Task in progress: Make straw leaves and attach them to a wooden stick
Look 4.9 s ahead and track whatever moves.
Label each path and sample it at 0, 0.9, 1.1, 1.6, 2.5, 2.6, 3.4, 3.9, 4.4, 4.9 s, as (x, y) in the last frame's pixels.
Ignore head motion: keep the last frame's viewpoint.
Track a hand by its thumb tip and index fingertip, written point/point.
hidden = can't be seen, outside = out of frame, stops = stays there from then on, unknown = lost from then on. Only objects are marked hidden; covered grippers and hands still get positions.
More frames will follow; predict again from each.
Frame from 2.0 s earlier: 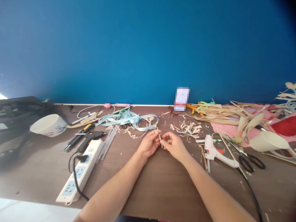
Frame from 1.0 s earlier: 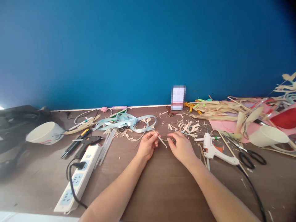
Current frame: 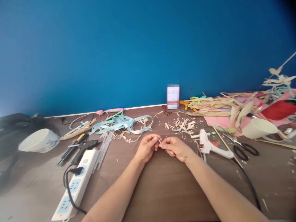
thin straw strip: (160, 141) (161, 146) (161, 147) (161, 146) (158, 148) (158, 147) (158, 148) (159, 143) (166, 140) (155, 137)
left hand: (158, 137)/(160, 138) (157, 138)/(155, 139) (157, 138)/(155, 139) (158, 139)/(155, 140) (155, 137)/(153, 139) (154, 136)/(153, 138) (153, 136)/(152, 138) (152, 134)/(151, 136) (149, 132)/(149, 132) (154, 136)/(156, 138)
right hand: (160, 145)/(163, 147) (162, 142)/(159, 149) (162, 143)/(158, 149) (160, 148)/(165, 148) (157, 153)/(164, 152) (157, 153)/(164, 152) (160, 147)/(163, 156) (160, 145)/(165, 148) (169, 132)/(170, 135) (159, 143)/(159, 147)

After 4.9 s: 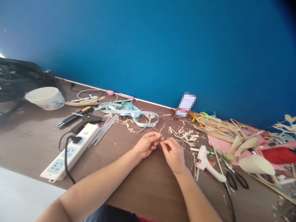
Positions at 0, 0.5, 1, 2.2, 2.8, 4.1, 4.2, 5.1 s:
thin straw strip: (161, 136) (165, 141) (166, 142) (166, 143) (169, 141) (164, 142) stops
left hand: (161, 135)/(161, 137) (166, 141)/(164, 144) (167, 145)/(165, 146) (168, 147)/(165, 147) (166, 146)/(167, 148) (166, 145)/(164, 146) (166, 144)/(164, 146) (166, 144)/(164, 142)
right hand: (163, 143)/(161, 146) (166, 140)/(168, 139) (167, 140)/(166, 141) (170, 137)/(170, 146) (174, 136)/(174, 140) (166, 142)/(163, 143) (166, 142)/(163, 142) (165, 142)/(165, 145)

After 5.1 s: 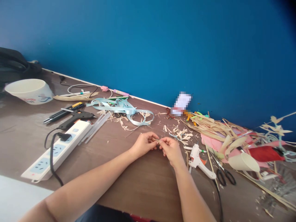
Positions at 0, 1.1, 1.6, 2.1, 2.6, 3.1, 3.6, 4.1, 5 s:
right hand: (159, 140)/(159, 143) (160, 141)/(160, 141) (161, 141)/(162, 143) (159, 142)/(161, 144) (161, 142)/(163, 139) (162, 141)/(162, 137) (163, 139)/(161, 139) (164, 138)/(163, 138) (160, 142)/(158, 141)

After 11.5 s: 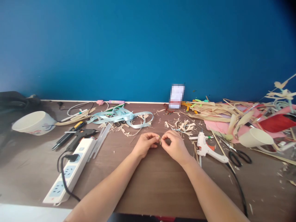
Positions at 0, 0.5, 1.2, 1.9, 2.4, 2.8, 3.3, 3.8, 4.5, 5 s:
left hand: (160, 137)/(159, 138) (161, 138)/(160, 138) (161, 139)/(162, 141) (161, 139)/(162, 141) (162, 142)/(162, 144) (163, 143)/(163, 143) (163, 141)/(163, 143) (163, 143)/(163, 145) (163, 142)/(164, 144) (162, 141)/(163, 139)
right hand: (164, 139)/(164, 142) (162, 140)/(163, 143) (163, 138)/(160, 140) (162, 138)/(160, 134) (161, 140)/(160, 142) (161, 138)/(165, 141) (160, 141)/(158, 136) (161, 140)/(161, 142) (161, 139)/(165, 141) (160, 139)/(165, 142)

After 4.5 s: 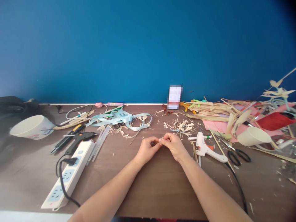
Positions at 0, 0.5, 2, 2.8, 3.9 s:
thin straw strip: (160, 141) (158, 141) (164, 135) (154, 133) (161, 138)
small straw leaf: (166, 125) (166, 125) (166, 125) (164, 126) (163, 136)
left hand: (162, 143)/(162, 145) (161, 143)/(162, 140) (155, 134)/(156, 133) (155, 132)/(156, 132) (163, 139)/(163, 133)
right hand: (160, 140)/(164, 142) (158, 140)/(164, 143) (177, 140)/(178, 142) (168, 125)/(166, 124) (164, 132)/(163, 131)

